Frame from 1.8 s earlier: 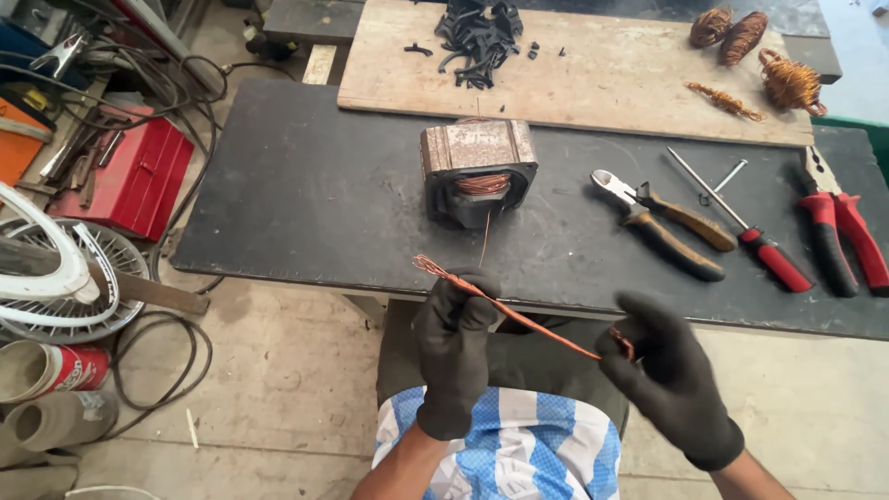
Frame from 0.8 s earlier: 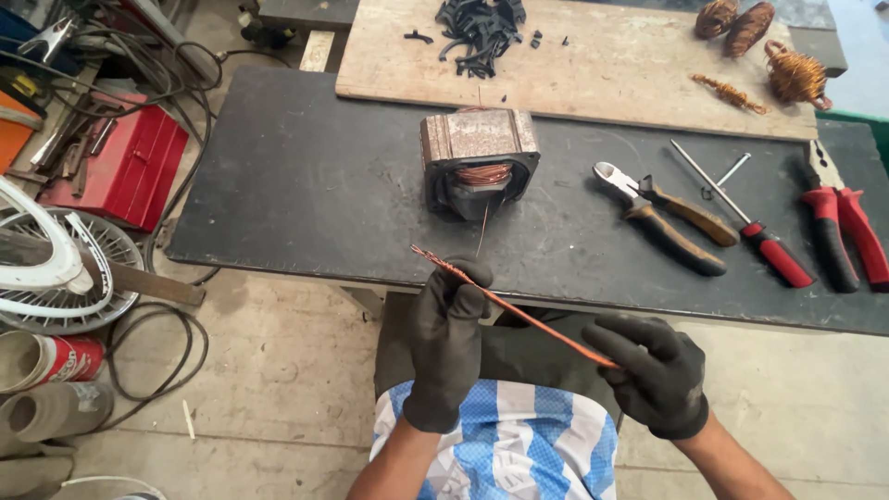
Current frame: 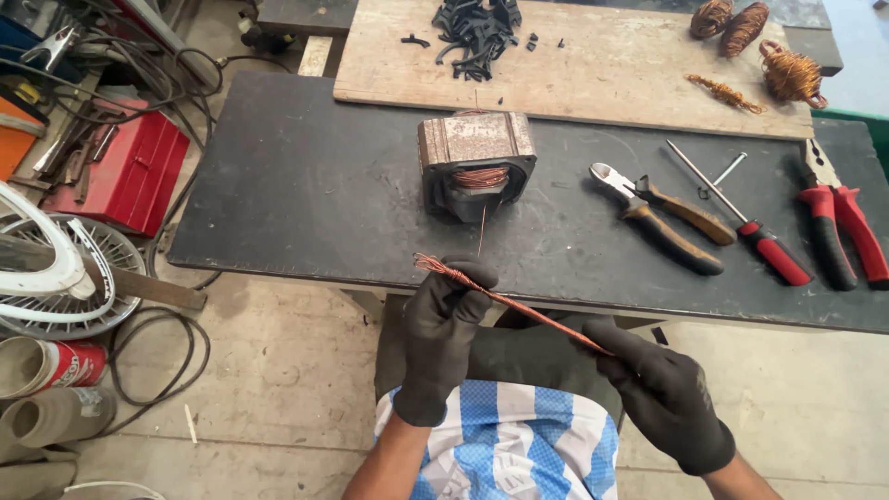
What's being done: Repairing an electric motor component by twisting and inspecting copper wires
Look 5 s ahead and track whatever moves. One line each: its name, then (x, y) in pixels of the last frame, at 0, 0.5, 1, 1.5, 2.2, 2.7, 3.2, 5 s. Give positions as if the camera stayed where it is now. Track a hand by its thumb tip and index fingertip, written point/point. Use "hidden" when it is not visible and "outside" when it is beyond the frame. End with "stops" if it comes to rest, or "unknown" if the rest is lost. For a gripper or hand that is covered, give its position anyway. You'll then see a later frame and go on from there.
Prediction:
twisted copper wire bundle: (517, 307) (509, 306) (511, 302) (514, 300) (511, 300) (532, 282) (577, 257) (786, 497)
thin copper wire strand: (482, 235) (480, 233) (481, 236) (472, 235) (474, 231) (504, 223) (533, 233) (621, 352)
left hand: (485, 289)/(487, 279) (490, 285)/(489, 280) (490, 282)/(488, 277) (474, 273)/(476, 268) (478, 273)/(479, 269) (524, 277)/(521, 272) (498, 272)/(537, 232) (498, 235)/(503, 192)
right hand: (605, 365)/(591, 326) (608, 367)/(584, 340) (583, 354)/(559, 359) (579, 375)/(590, 335) (601, 319)/(573, 337) (546, 331)/(544, 276) (576, 261)/(564, 226) (741, 457)/(750, 491)

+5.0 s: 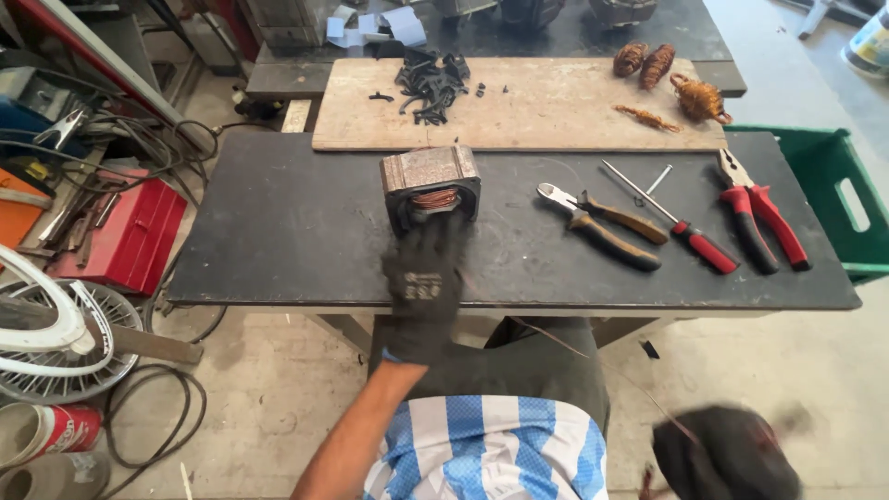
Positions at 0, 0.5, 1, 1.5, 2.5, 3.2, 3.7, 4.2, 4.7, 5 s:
twisted copper wire bundle: (708, 451) (673, 418) (664, 412) (594, 416) (650, 409) (648, 415) (653, 414) (657, 420) (644, 419) (675, 414)
thin copper wire strand: (563, 343) (513, 336) (514, 332) (497, 327) (483, 432) (454, 354) (451, 356) (451, 354) (425, 299) (448, 301)
left hand: (455, 255)/(454, 217) (423, 253)/(423, 237) (431, 247)/(444, 235) (440, 215)/(423, 244) (483, 423)/(463, 423) (444, 231)/(437, 238) (428, 238)/(422, 253) (409, 235)/(411, 253) (405, 329)/(426, 317) (457, 420)/(442, 444)
right hand: (669, 422)/(680, 451) (692, 430)/(666, 436) (661, 408)/(627, 396) (586, 415)/(563, 414) (652, 377)/(644, 416) (641, 386)/(642, 422) (648, 386)/(643, 422) (647, 390)/(649, 425) (633, 388)/(636, 426) (681, 376)/(673, 412)

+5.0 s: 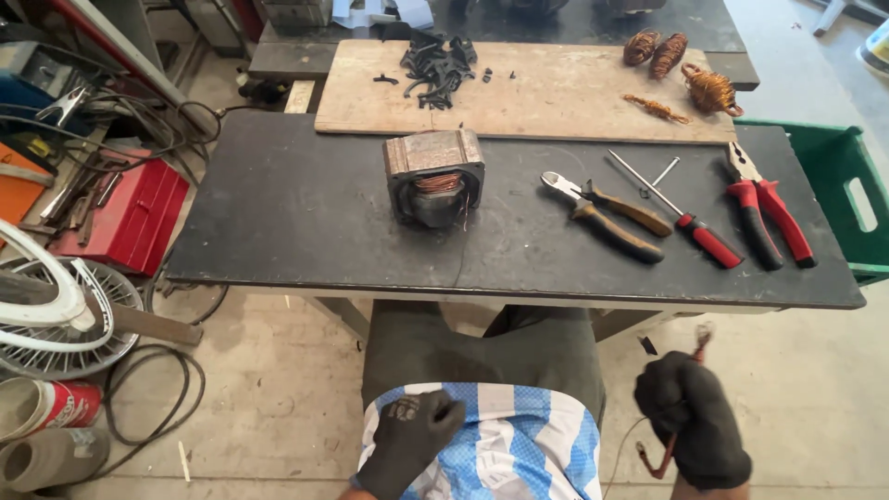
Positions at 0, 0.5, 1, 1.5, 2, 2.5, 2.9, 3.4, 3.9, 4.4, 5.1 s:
twisted copper wire bundle: (681, 403) (699, 402) (697, 401) (693, 401) (680, 395) (683, 402) (682, 404) (684, 406) (686, 408) (673, 405) (672, 406)
thin copper wire strand: (456, 285) (457, 278) (475, 232) (443, 280) (442, 286) (404, 286) (425, 289) (442, 295) (444, 292) (391, 280) (422, 265)
left hand: (459, 403)/(444, 426) (391, 364)/(366, 313) (475, 211)/(473, 239) (442, 222)/(433, 247) (440, 199)/(425, 223) (396, 323)/(389, 360) (398, 361)/(378, 354) (462, 218)/(458, 213) (448, 205)/(433, 226) (359, 334)/(354, 364) (431, 272)/(398, 233)
right hand: (689, 366)/(679, 401) (707, 364)/(701, 404) (700, 368)/(693, 406) (694, 367)/(687, 404) (684, 364)/(678, 403) (685, 366)/(678, 402) (685, 368)/(679, 405) (683, 371)/(681, 408) (685, 369)/(681, 405) (671, 366)/(670, 404) (673, 372)/(665, 406)

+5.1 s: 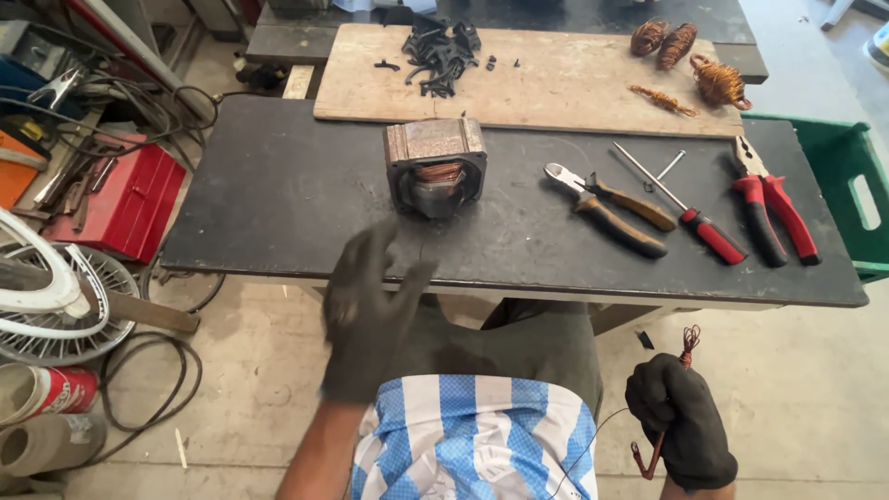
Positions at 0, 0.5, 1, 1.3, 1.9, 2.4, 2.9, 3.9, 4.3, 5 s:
twisted copper wire bundle: (671, 400) (675, 401) (669, 401) (663, 397) (675, 403) (671, 404) (667, 403) (658, 402) (647, 399) (644, 405)
thin copper wire strand: (421, 257) (457, 316) (397, 272) (403, 278) (439, 300) (458, 265) (427, 264) (396, 245) (409, 278) (394, 286)
left hand: (429, 264)/(397, 223) (461, 193)/(447, 225) (375, 321)/(365, 353) (362, 351)/(358, 381) (450, 223)/(435, 215) (462, 219)/(463, 222) (419, 198)/(412, 231) (382, 258)/(382, 288) (399, 343)/(397, 353) (376, 401)/(363, 431)
right hand: (672, 366)/(663, 401) (672, 364)/(671, 401) (668, 364)/(666, 401) (663, 363)/(662, 398) (675, 369)/(668, 404) (674, 367)/(667, 404) (668, 367)/(662, 403) (654, 364)/(653, 401) (640, 362)/(639, 398) (637, 369)/(640, 405)

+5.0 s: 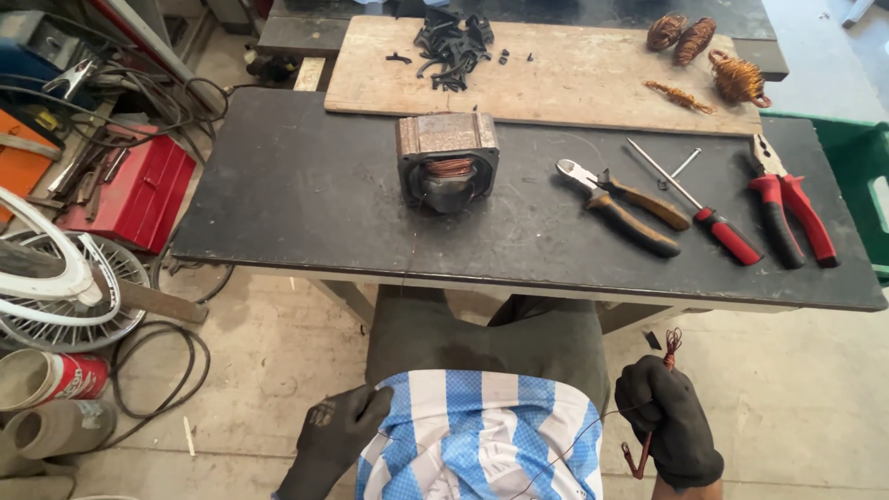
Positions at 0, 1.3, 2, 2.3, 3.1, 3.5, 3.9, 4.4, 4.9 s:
twisted copper wire bundle: (657, 403) hidden hidden (723, 406) (702, 400) (707, 400) (696, 397) stops
thin copper wire strand: (406, 278) (294, 336) (304, 340) (315, 330) (417, 249) (404, 274) (406, 269) (329, 374) (310, 429)
left hand: (386, 391)/(372, 421) (255, 363)/(238, 395) (301, 402)/(275, 410) (277, 365)/(234, 350) (427, 188)/(417, 208) (404, 304)/(398, 325) (336, 354)/(339, 358) (465, 226)/(460, 214) (448, 187)/(435, 218)
right hand: (650, 366)/(652, 403) (677, 415)/(671, 449) unknown

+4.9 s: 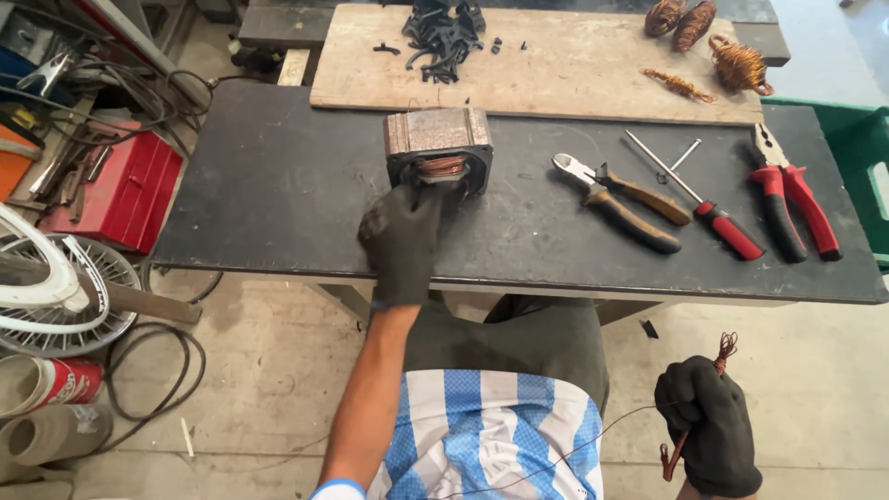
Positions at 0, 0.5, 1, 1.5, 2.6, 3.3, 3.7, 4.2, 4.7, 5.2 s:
thin copper wire strand: (299, 447) (406, 268) (617, 416) (432, 234) (389, 262) (322, 383) (395, 245) (403, 267) (559, 459) (283, 408)
left hand: (438, 188)/(426, 220) (357, 362)/(355, 398) (437, 232)/(432, 212) (455, 184)/(436, 210) (355, 364)/(341, 332) (460, 205)/(447, 224) (392, 254)/(388, 284) (334, 349)/(321, 327) (460, 216)/(461, 218) (425, 206)/(417, 222)

